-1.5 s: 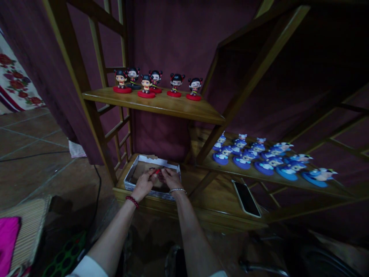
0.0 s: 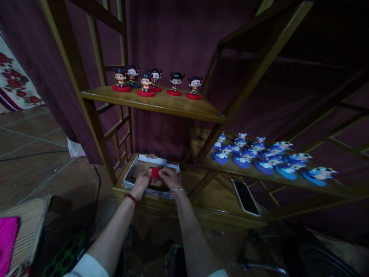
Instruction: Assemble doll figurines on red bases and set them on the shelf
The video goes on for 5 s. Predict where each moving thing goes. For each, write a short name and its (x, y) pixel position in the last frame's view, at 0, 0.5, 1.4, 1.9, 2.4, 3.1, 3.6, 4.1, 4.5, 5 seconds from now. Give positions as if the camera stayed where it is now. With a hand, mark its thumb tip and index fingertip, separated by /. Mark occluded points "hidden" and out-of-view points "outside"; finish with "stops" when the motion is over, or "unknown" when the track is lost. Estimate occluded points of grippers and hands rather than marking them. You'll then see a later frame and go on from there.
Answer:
round red base: (155, 173) (154, 174) (149, 175) (143, 173) stops
left hand: (153, 168)/(157, 174) (151, 169)/(155, 172) (147, 172)/(149, 170) (140, 171)/(142, 169) stops
right hand: (158, 172)/(158, 173) (157, 172)/(158, 171) (153, 174)/(154, 173) (158, 180)/(157, 178) (164, 178)/(163, 176) (164, 174)/(162, 168) (165, 173)/(163, 169) unknown

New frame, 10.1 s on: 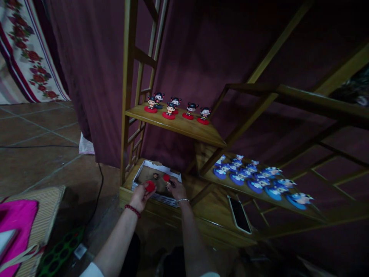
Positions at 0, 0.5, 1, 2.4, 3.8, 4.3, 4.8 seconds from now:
round red base: (150, 186) (152, 195) (151, 203) (155, 212) (158, 217) stops
black-haired doll figurine: (170, 185) (169, 188) (169, 195) (165, 206) (168, 207) (166, 213) (166, 216)
left hand: (149, 185)/(150, 182) (150, 193)/(150, 190) (148, 200)/(149, 197) (152, 215)/(155, 205) (156, 220)/(158, 207) (155, 222)/(157, 211) (155, 224)/(156, 209)
right hand: (168, 184)/(167, 180) (166, 189)/(166, 184) (165, 194)/(166, 192) (161, 209)/(165, 199) (163, 213)/(165, 201) (162, 218)/(162, 207) (163, 221)/(160, 209)

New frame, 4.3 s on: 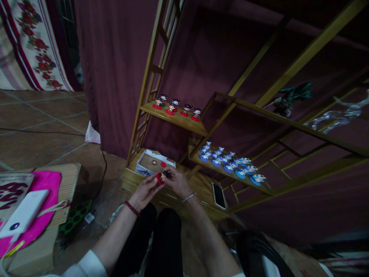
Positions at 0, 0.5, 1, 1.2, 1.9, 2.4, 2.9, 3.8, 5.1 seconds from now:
round red base: (160, 178) (160, 178) (160, 177) (160, 178) (161, 175) (162, 176) (163, 175) (166, 175) (172, 164)
black-haired doll figurine: (165, 175) (166, 176) (165, 174) (166, 175) (165, 172) (167, 174) (167, 172) (169, 171) (174, 160)
left hand: (159, 180)/(160, 174) (158, 180)/(159, 173) (158, 180)/(159, 172) (159, 180)/(159, 173) (159, 178)/(160, 171) (161, 178)/(162, 172) (161, 176)/(162, 171) (164, 176)/(165, 170) (171, 165)/(169, 159)
right hand: (163, 178)/(163, 173) (164, 178)/(162, 172) (163, 177)/(162, 172) (164, 178)/(162, 172) (164, 178)/(164, 165) (166, 178)/(163, 167) (168, 175)/(168, 165) (169, 174)/(168, 165) (171, 167)/(173, 157)

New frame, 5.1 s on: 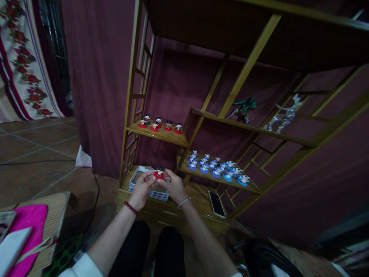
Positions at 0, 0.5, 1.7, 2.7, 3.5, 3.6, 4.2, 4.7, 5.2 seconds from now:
round red base: (159, 176) (160, 166) (164, 150) (169, 139) (170, 134) (170, 134) (169, 131) stops
black-haired doll figurine: (160, 172) (161, 162) (165, 145) (171, 134) (171, 129) stops
left hand: (157, 177)/(155, 172) (158, 167)/(156, 163) (159, 149)/(160, 147) (159, 142)/(165, 138) (162, 141)/(168, 135) (163, 141)/(168, 135) (166, 137)/(169, 134) stops
right hand: (158, 180)/(159, 170) (159, 170)/(160, 160) (163, 153)/(164, 145) (168, 142)/(170, 133) (168, 137)/(171, 128) (168, 137)/(171, 128) (167, 135)/(170, 128) stops

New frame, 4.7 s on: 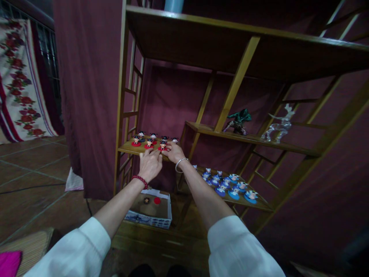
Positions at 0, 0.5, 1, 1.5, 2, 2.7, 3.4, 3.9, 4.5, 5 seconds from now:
left hand: (161, 156)/(163, 153) (161, 155)/(163, 155) (162, 155)/(162, 154) (163, 154)/(162, 155) (164, 154)/(162, 155) (163, 156)/(162, 154) (160, 161)/(163, 156) (159, 167)/(164, 163) (156, 181)/(160, 179) (153, 199)/(157, 197)
right hand: (161, 153)/(163, 144) (161, 152)/(162, 145) (161, 152)/(162, 147) (161, 152)/(161, 147) (161, 153)/(162, 147) (161, 152)/(163, 147) (165, 154)/(166, 148) (168, 157)/(164, 155) (159, 174)/(156, 173) (156, 192)/(152, 190)

